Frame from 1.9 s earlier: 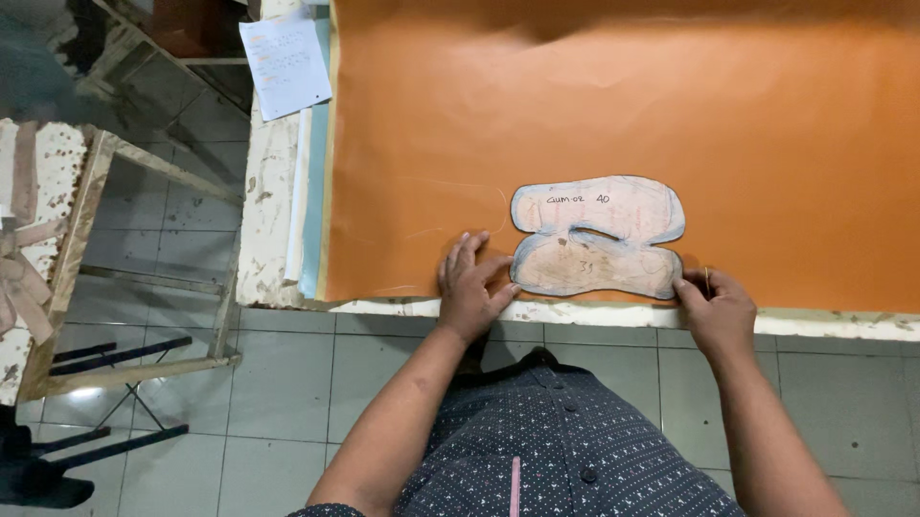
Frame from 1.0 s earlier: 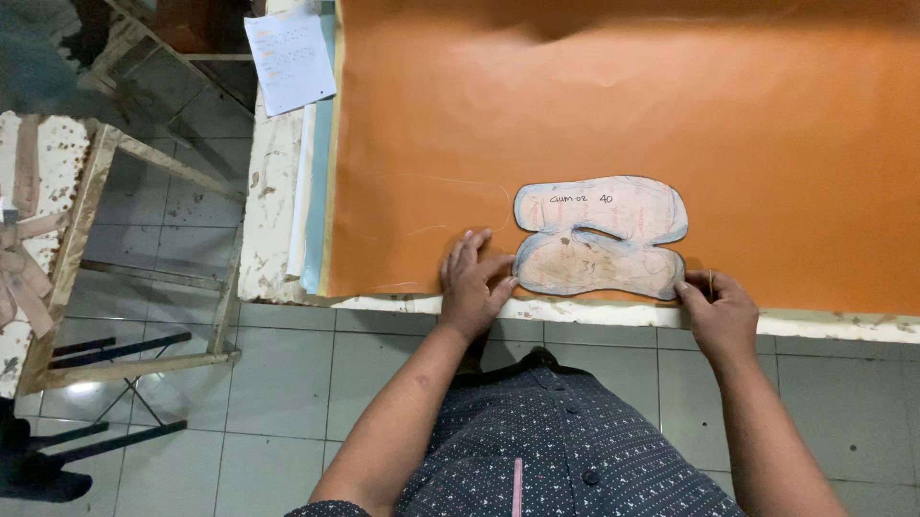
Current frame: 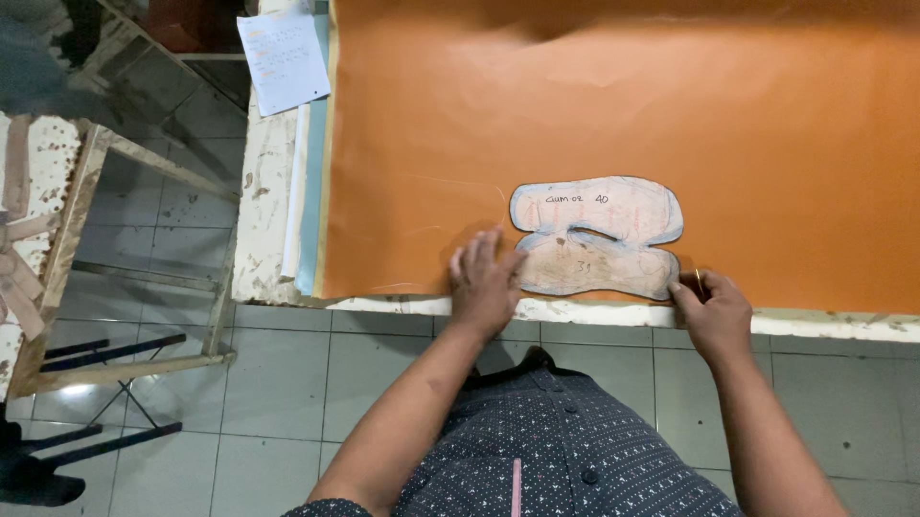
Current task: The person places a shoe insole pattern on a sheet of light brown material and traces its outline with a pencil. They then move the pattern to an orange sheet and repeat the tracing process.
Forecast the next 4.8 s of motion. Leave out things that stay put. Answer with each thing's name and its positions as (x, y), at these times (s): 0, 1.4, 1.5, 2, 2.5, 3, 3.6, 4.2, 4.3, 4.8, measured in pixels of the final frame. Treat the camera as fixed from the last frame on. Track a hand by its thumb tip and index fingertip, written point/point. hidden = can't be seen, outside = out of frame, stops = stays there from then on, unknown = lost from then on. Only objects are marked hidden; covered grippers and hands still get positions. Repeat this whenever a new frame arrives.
thin gold tracing pen: (699, 279) hidden hidden hidden hidden (693, 232) (694, 284) (607, 296) (586, 295) (594, 270)
left hand: (515, 275)/(521, 259) (591, 293)/(587, 288) (585, 300)/(586, 293) (568, 302)/(582, 289) (583, 293)/(593, 272) (573, 300)/(592, 269) (571, 290)/(588, 278) (588, 264)/(576, 287) (590, 252)/(584, 259) (588, 236)/(598, 255)
right hand: (676, 286)/(685, 280) (556, 236)/(558, 234) (555, 234)/(557, 234) (531, 193)/(535, 191) (629, 181)/(633, 177) (692, 234)/(698, 230) (693, 288)/(697, 284) (608, 300)/(611, 293) (588, 304)/(589, 294) (527, 294)/(528, 286)

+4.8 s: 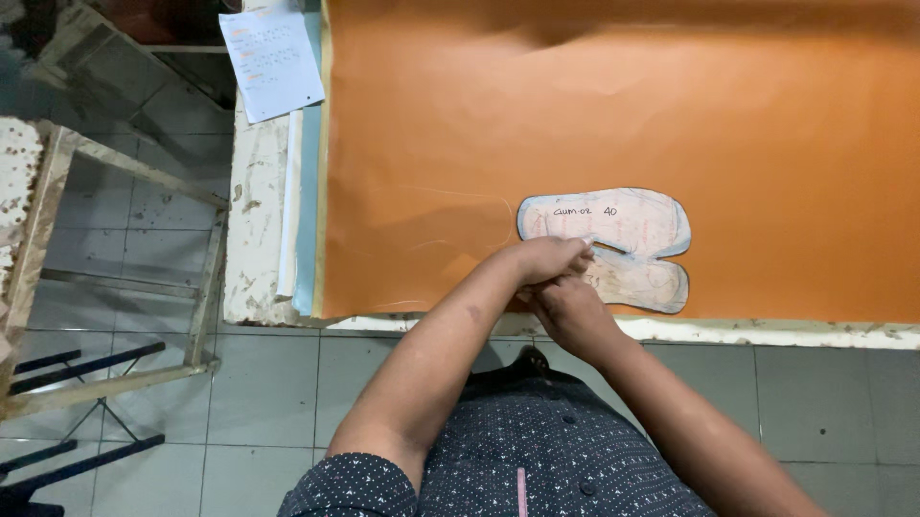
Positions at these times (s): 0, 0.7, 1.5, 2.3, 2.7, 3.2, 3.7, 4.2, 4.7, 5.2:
double insole cardboard pattern: (604, 248) (604, 248) (604, 248) (597, 252) (467, 212) (469, 211) (445, 202) (445, 203) (400, 171) (391, 176)
thin gold tracing pen: (597, 279) (607, 246) (613, 247) (676, 269) (713, 241) (706, 236) (713, 297) (705, 299) (603, 254) (558, 233)
left hand: (588, 242)/(596, 259) (561, 289)/(585, 270) (566, 286)/(585, 269) (521, 288)/(523, 280) (412, 268)/(414, 266) (414, 272)/(414, 267) (406, 273)/(406, 269) (407, 274)/(407, 268) (381, 251)/(382, 248) (378, 257)/(381, 256)
right hand: (529, 304)/(530, 296) (620, 251)/(617, 246) (620, 239)/(624, 237) (663, 266)/(656, 263) (688, 231)/(691, 231) (680, 231)/(683, 231) (682, 289)/(687, 290) (682, 294)/(682, 294) (578, 252)/(581, 249) (541, 234)/(544, 233)

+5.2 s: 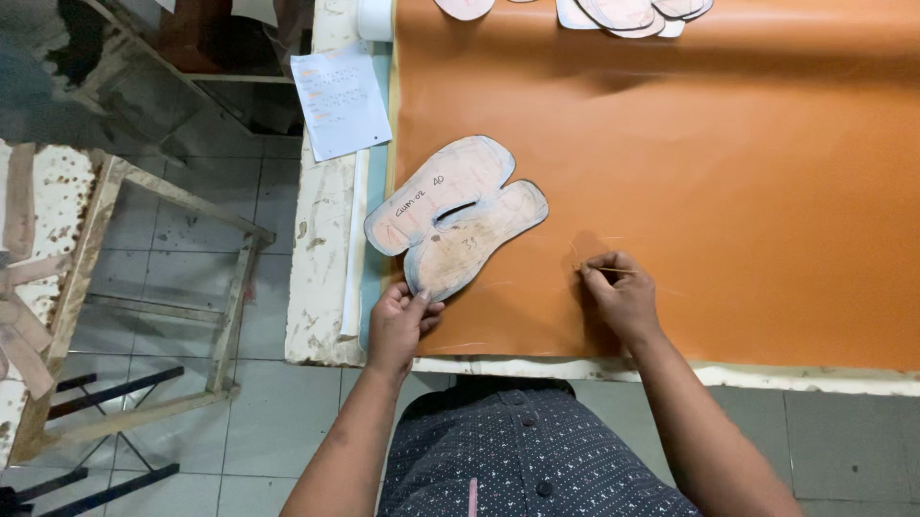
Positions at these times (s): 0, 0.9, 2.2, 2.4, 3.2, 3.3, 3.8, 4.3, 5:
double insole cardboard pattern: (456, 215) (456, 217) (565, 244) (610, 195) (516, 143) (499, 164) (526, 175) (510, 172) (506, 177)
thin gold tracing pen: (607, 270) (616, 328) (670, 280) (705, 251) (577, 236) (593, 233) (634, 219) (621, 212) (612, 209)
left hand: (425, 291)/(427, 290) (427, 292)/(429, 290) (458, 295)/(454, 278) (433, 251)/(428, 233) (497, 218)/(505, 228) (499, 220)/(509, 232) (446, 228)/(432, 209) (438, 232)/(423, 206) (432, 234)/(420, 212)
right hand: (590, 270)/(592, 269) (593, 329)/(594, 326) (646, 278)/(646, 269) (679, 252)/(680, 237) (566, 244)/(561, 240) (574, 242)/(574, 238) (606, 226)/(611, 220) (594, 222)/(600, 214) (586, 221)/(591, 215)

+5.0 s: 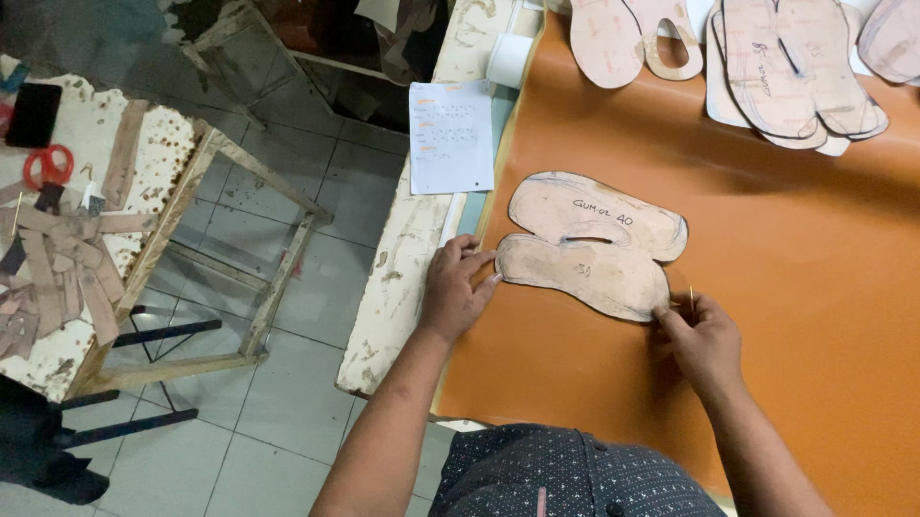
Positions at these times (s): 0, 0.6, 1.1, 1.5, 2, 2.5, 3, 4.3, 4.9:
thin gold tracing pen: (691, 300) (687, 306) (686, 309) (681, 311) (673, 308) (593, 271) hidden (552, 245) hidden
left hand: (498, 279)/(492, 254) (496, 281)/(494, 258) (497, 283)/(493, 261) (497, 282)/(494, 260) (607, 346)/(614, 311) (622, 359)/(611, 312) (617, 362)/(613, 330) (622, 357)/(618, 322) (623, 352)/(620, 311)
right hand: (660, 305)/(666, 298) (662, 314)/(673, 305) (661, 315)/(673, 302) (659, 318)/(674, 310) (662, 319)/(674, 310) (596, 279)/(600, 270) (588, 299)/(589, 290) (559, 246)/(558, 245) (535, 186)/(538, 186)

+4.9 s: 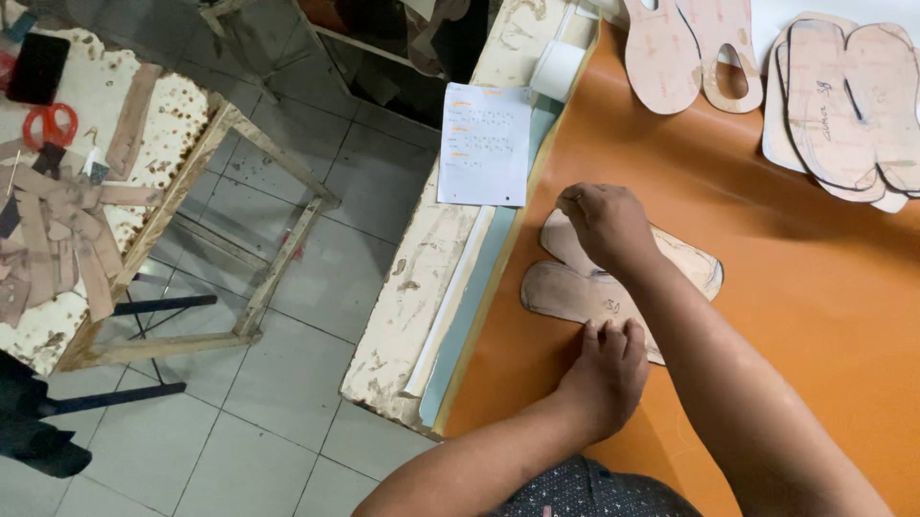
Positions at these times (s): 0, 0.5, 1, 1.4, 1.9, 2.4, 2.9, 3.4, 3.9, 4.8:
double insole cardboard pattern: (621, 279) (621, 279) (621, 279) (621, 279) (621, 279) (621, 279) (621, 279) (621, 279) (621, 279) (855, 367)
thin gold tracing pen: hidden hidden hidden (698, 323) (673, 307) (647, 291) (625, 277) (636, 278) hidden hidden
left hand: (632, 382)/(633, 340) (629, 397)/(633, 340) (623, 396)/(628, 342) (620, 392)/(622, 347) (636, 272)/(621, 313) (619, 283)/(617, 312) (601, 338)/(616, 329) (598, 341)/(613, 335) (598, 346)/(611, 333) (563, 299)/(567, 271)
right hand: (563, 204)/(566, 203) (688, 238)/(692, 236) (704, 302)/(709, 300) (700, 327)/(701, 322) (661, 360)/(666, 356) (590, 338)/(590, 327) (633, 280)/(629, 275) (643, 275)/(649, 276) (685, 273)/(672, 279) (875, 426)/(884, 427)

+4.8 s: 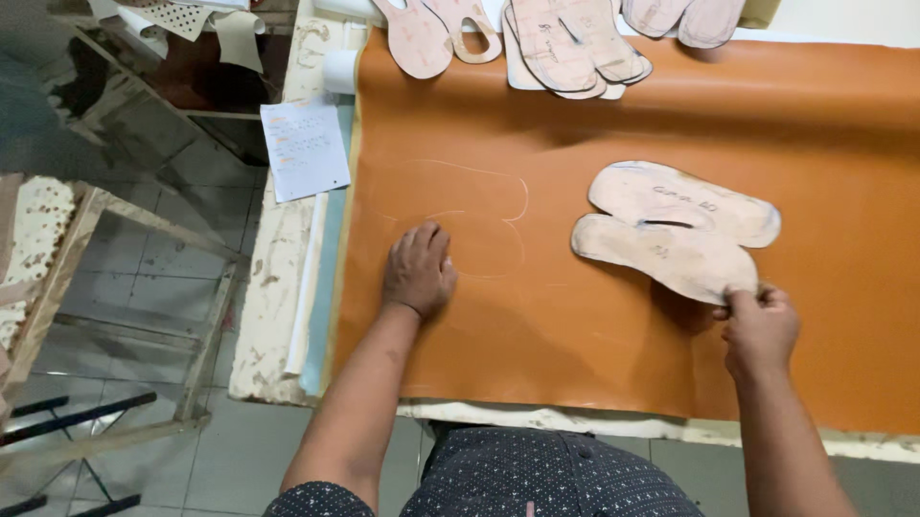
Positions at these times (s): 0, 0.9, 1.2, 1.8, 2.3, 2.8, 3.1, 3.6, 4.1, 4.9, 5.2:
double insole cardboard pattern: (673, 230) (611, 236) (602, 225) stops
thin gold tracing pen: hidden (699, 284) (687, 258) (689, 273) (691, 273) (691, 274) (689, 274) (688, 275) (688, 274) (689, 271) (613, 226)
left hand: (448, 265)/(444, 241) (588, 279)/(591, 292) (523, 275)/(508, 244) (523, 276)/(515, 248) (509, 266)/(502, 248) (519, 272)/(512, 254) (518, 272)/(511, 255) (517, 275)/(512, 257) (518, 276)/(512, 259) (604, 314)/(603, 275) (621, 316)/(606, 267)
right hand: (728, 281)/(738, 280) (668, 290)/(675, 282) (662, 272)/(687, 256) (668, 285)/(686, 255) (669, 284)/(685, 253) (668, 286)/(684, 256) (667, 286)/(683, 256) (667, 286)/(682, 257) (668, 287)/(682, 257) (668, 284)/(685, 257) (618, 236)/(617, 233)

